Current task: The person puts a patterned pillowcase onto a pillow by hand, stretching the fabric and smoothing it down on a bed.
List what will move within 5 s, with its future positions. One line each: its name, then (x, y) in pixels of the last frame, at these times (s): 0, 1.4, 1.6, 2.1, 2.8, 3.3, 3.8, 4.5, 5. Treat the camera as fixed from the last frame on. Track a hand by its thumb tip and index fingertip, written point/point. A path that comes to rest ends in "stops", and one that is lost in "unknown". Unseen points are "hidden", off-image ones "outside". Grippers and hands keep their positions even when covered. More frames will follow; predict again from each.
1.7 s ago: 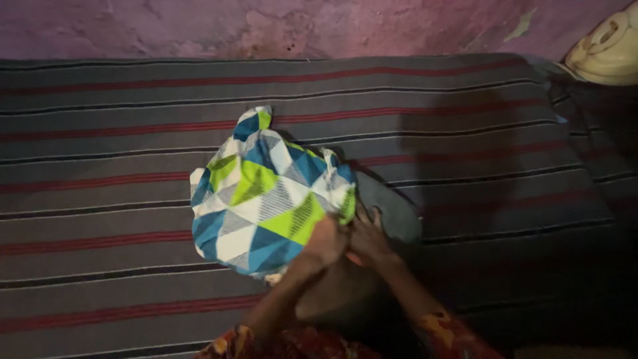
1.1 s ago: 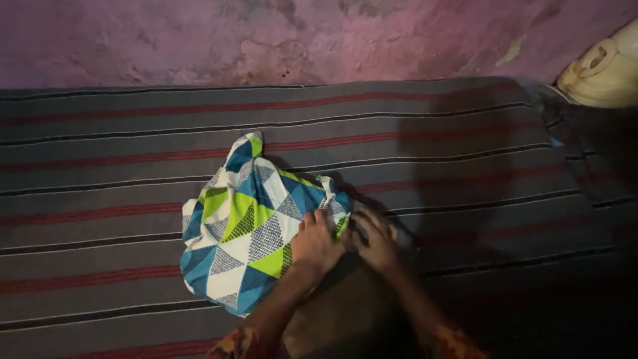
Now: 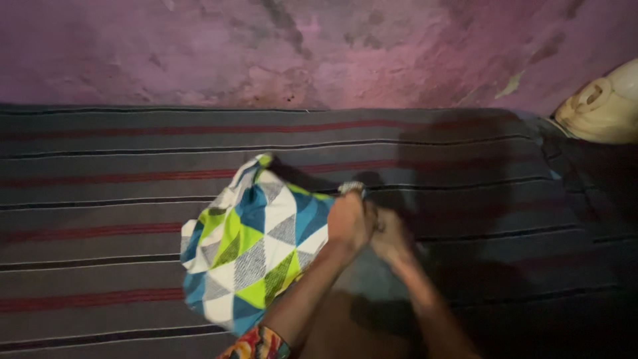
triangle-patterned pillowcase: (255, 244) (273, 215) (296, 220) (279, 218) (253, 208) (258, 218) (287, 233) (285, 230) (289, 236)
grey pillow: (359, 294) (371, 283) (390, 278) (367, 295) (349, 293) (352, 306) (370, 307) (354, 314) (378, 298)
left hand: (369, 203)/(362, 198) (312, 262)/(305, 249) (340, 292)/(339, 282) (337, 266)/(333, 254) (353, 207)/(332, 201) (348, 213)/(343, 207) (354, 272)/(352, 256) (284, 296)/(287, 285) (315, 356)/(309, 329)
right hand: (365, 221)/(369, 220) (335, 284)/(331, 259) (346, 288)/(342, 274) (353, 260)/(352, 239) (359, 203)/(373, 195) (346, 245)/(354, 214) (361, 256)/(367, 246) (344, 271)/(365, 243) (304, 325)/(307, 290)

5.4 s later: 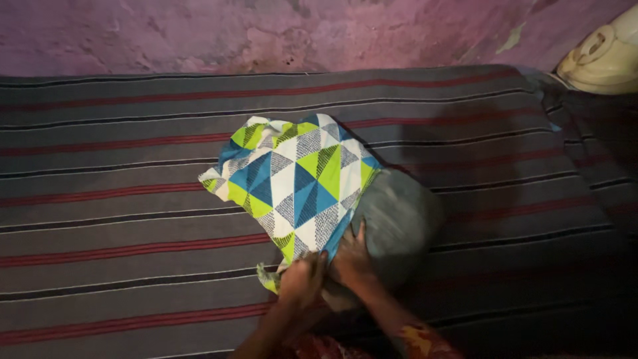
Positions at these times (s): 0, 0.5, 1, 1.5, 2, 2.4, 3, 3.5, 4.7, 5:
triangle-patterned pillowcase: (294, 184) (291, 186) (282, 180) (286, 179) (296, 183) (295, 185) (292, 191) (291, 190) (300, 193) (307, 194)
grey pillow: (384, 234) (369, 254) (369, 260) (372, 257) (374, 267) (370, 259) (362, 260) (361, 258) (368, 262) (385, 257)
left hand: (325, 256)/(320, 262) (359, 230)/(340, 220) (383, 194)/(371, 174) (376, 184)/(369, 185) (370, 209)/(364, 204) (352, 237)/(352, 223) (311, 268)/(309, 262) (296, 290)/(284, 271) (277, 279)/(273, 282) (304, 301)/(304, 294)
right hand: (324, 256)/(323, 234) (367, 224)/(372, 200) (383, 187)/(395, 176) (377, 189)/(380, 177) (376, 202)/(381, 191) (366, 209)/(388, 185) (386, 189)/(385, 176) (384, 185)/(387, 166) (328, 268)/(330, 263) (318, 287)/(317, 263)

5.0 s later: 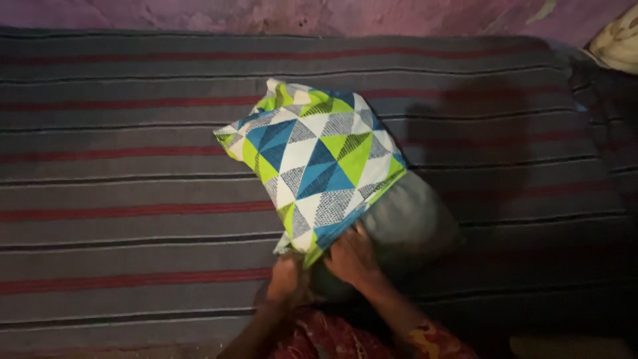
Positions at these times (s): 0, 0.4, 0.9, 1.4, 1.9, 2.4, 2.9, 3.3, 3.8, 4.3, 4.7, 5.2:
triangle-patterned pillowcase: (314, 160) (311, 159) (309, 146) (298, 158) (300, 158) (300, 161) (301, 159) (299, 164) (299, 120) (301, 216) (287, 212) (284, 210)
grey pillow: (391, 229) (397, 225) (385, 220) (388, 234) (390, 240) (383, 241) (361, 240) (358, 248) (343, 201) (306, 125) (309, 116) (313, 124)
left hand: (305, 266)/(305, 258) (316, 270)/(311, 261) (357, 206)/(355, 180) (384, 197)/(384, 196) (386, 211)/(377, 198) (354, 216)/(351, 212) (299, 236)/(292, 226) (282, 242)/(281, 247) (136, 147)/(166, 140) (206, 130)/(217, 125) (196, 141)/(215, 137) (164, 123)/(194, 121)
right hand: (320, 253)/(321, 230) (321, 244)/(324, 227) (371, 202)/(374, 189) (375, 197)/(379, 179) (371, 199)/(377, 190) (379, 177)/(397, 163) (402, 174)/(406, 161) (394, 188)/(394, 176) (422, 119)/(421, 107) (387, 124)/(391, 122) (381, 135)/(383, 133) (436, 146)/(428, 150)

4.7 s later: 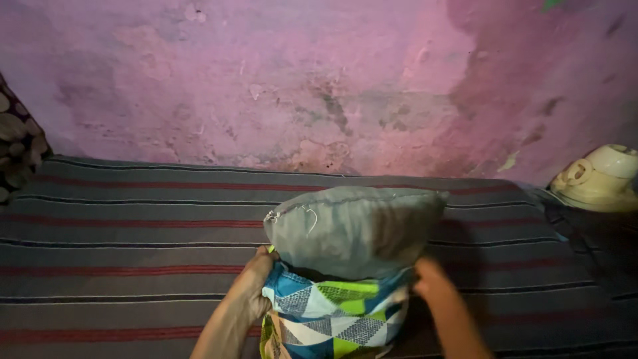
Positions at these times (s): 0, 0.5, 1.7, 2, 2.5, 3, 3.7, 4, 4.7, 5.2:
triangle-patterned pillowcase: (334, 317) (333, 314) (326, 299) (329, 306) (343, 260) (333, 236) (324, 264) (322, 258) (321, 260) (318, 241)
grey pillow: (349, 234) (354, 241) (350, 252) (350, 250) (364, 160) (370, 148) (341, 204) (344, 196) (331, 191) hidden
left hand: (274, 255)/(285, 252) (258, 243)/(274, 240) (249, 244)/(265, 252) (249, 245)/(262, 258) (231, 154)/(244, 183) (225, 134)/(238, 166) (239, 201)/(236, 202) (290, 234)/(277, 188) (269, 240)/(272, 225) (226, 158)/(240, 144)
right hand: (404, 248)/(404, 246) (450, 257)/(444, 260) (430, 254)/(429, 253) (425, 259)/(419, 257) (482, 176)/(468, 171) (485, 178)/(486, 176) (433, 215)/(433, 196) (423, 199)/(429, 181) (421, 200)/(417, 189) (412, 157)/(400, 145)

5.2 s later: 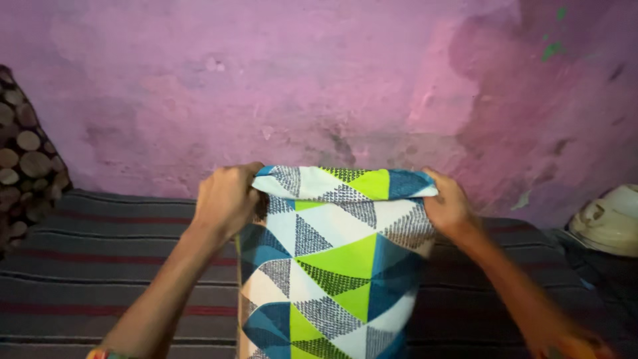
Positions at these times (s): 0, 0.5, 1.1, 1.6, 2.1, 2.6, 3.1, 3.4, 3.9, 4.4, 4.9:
triangle-patterned pillowcase: (334, 267) (337, 271) (322, 284) (350, 267) (331, 317) (313, 345) (316, 344) (312, 338) (306, 327) (397, 216) (391, 313)
grey pillow: hidden hidden (344, 214) hidden hidden hidden hidden hidden hidden hidden outside
left hand: (252, 185)/(265, 174) (251, 212)/(245, 201) (272, 244)/(267, 220) (316, 153)/(317, 145) (294, 275)/(287, 256) (186, 340)/outside (193, 331)/(207, 341) (230, 289)/(228, 305) (292, 262)/(277, 253) (297, 216)/(287, 209) (272, 302)/(270, 292)
right hand: (423, 188)/(411, 177) (434, 199)/(422, 184) (413, 261)/(412, 234) (461, 262)/(454, 252) (471, 329)/(481, 338) (374, 280)/(387, 271) (371, 266)/(385, 275) (379, 267)/(380, 286) (383, 281)/(383, 299) (409, 162)/(413, 163) outside/(336, 352)

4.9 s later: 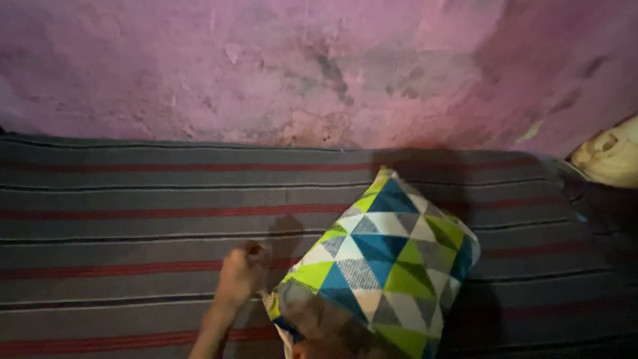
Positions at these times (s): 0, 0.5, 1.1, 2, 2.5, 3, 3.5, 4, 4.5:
triangle-patterned pillowcase: (384, 264) (370, 281) (369, 273) (384, 292) (381, 286) (364, 286) (361, 300) (371, 294) (351, 282)
grey pillow: (324, 324) (330, 355) (327, 335) outside (321, 350) (290, 346) hidden hidden hidden
left hand: (265, 259)/(262, 248) (350, 341)/(355, 330) outside/(375, 352) (313, 298)/(317, 300) (311, 271)/(319, 273) (284, 279)/(293, 280) (275, 275)/(284, 283) (290, 286)/(289, 289) (328, 284)/(314, 259)
right hand: (330, 317)/(330, 302) outside/(402, 356) outside outside outside outside outside (412, 330)/(406, 339) (419, 298)/(428, 286)

